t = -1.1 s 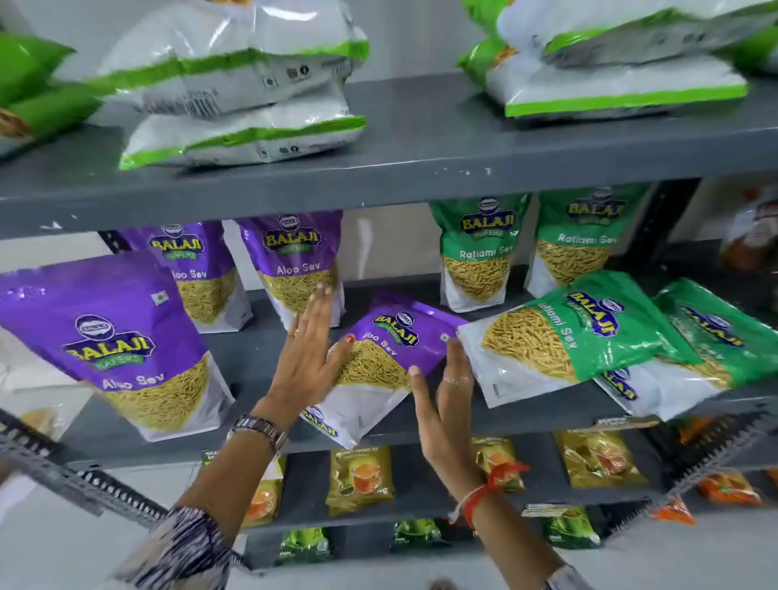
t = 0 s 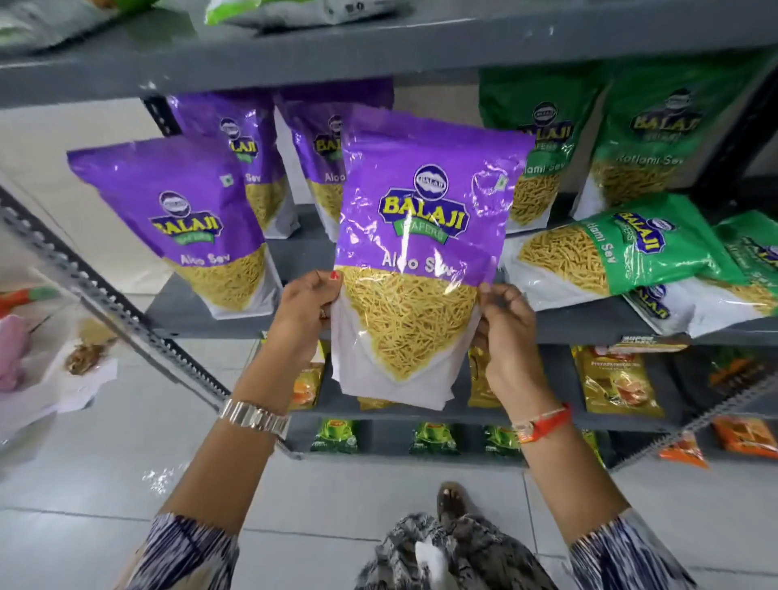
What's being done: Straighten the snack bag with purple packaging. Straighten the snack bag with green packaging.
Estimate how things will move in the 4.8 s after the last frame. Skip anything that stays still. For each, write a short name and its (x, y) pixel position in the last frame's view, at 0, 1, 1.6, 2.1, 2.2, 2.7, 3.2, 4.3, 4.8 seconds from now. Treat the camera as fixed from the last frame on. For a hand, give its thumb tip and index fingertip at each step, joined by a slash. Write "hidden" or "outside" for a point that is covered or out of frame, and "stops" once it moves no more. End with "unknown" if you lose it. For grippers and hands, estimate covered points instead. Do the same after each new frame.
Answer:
purple Balaji Aloo Sev bag: (416, 253) (348, 237) (338, 234) stops
green Balaji Ratlami Sev bag: (608, 253) (608, 253) (608, 253) (614, 252) (602, 254) (598, 257) (634, 239) (548, 209) (537, 214)
left hand: (336, 283)/(342, 286) (298, 257)/(307, 251) (306, 292)/(307, 278) (527, 224)/(533, 215) (538, 219)/(540, 213) (551, 236)/(554, 242) (512, 263)/(538, 260) (475, 240)/(474, 237) (682, 243)/(666, 230)
right hand: (480, 292)/(478, 291) (403, 238)/(396, 238) (458, 286)/(464, 277) (600, 292)/(598, 298) (598, 289)/(599, 298) (614, 298)/(605, 293) (694, 277)/(699, 284) (612, 225)/(598, 220) (761, 301)/outside

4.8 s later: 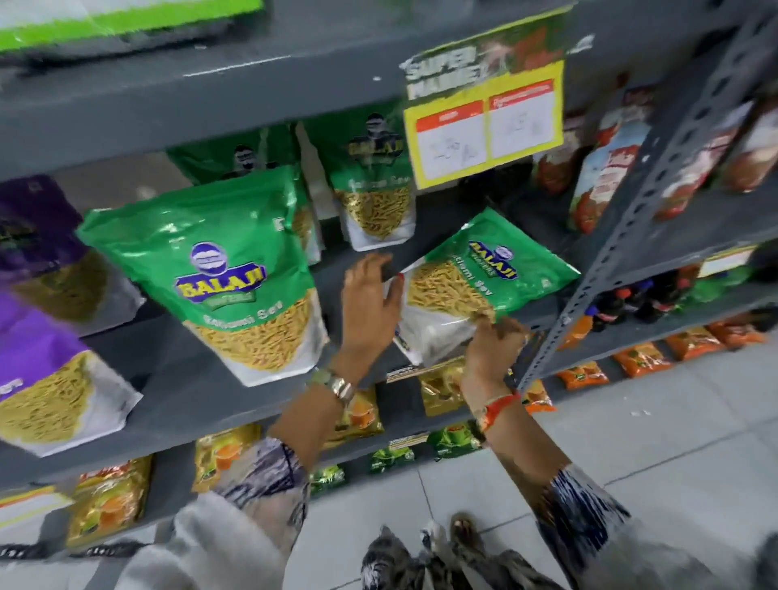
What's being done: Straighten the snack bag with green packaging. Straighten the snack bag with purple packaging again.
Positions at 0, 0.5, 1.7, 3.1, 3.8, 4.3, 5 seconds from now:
purple Balaji Aloo Sev bag: (36, 377) (36, 377) (36, 377) (36, 377) (36, 377) (36, 377) (22, 353)
green Balaji Ratlami Sev bag: (231, 290) (231, 290) (231, 290) (231, 290) (255, 284) (263, 283) (263, 283)
green Balaji Ratlami Sev bag: (472, 283) (455, 284) (424, 243) (419, 258) stops
left hand: (398, 276)/(390, 262) (426, 265)/(425, 270) (363, 285)/(372, 284) (197, 380)/(209, 371) (215, 334)/(226, 320) (191, 371)/(189, 357) outside
right hand: (481, 313)/(495, 318) (496, 314)/(483, 315) (487, 265)/(476, 263) (387, 348)/(384, 343) (314, 317)/(331, 302) (308, 371)/(314, 362) (89, 388)/(123, 360)

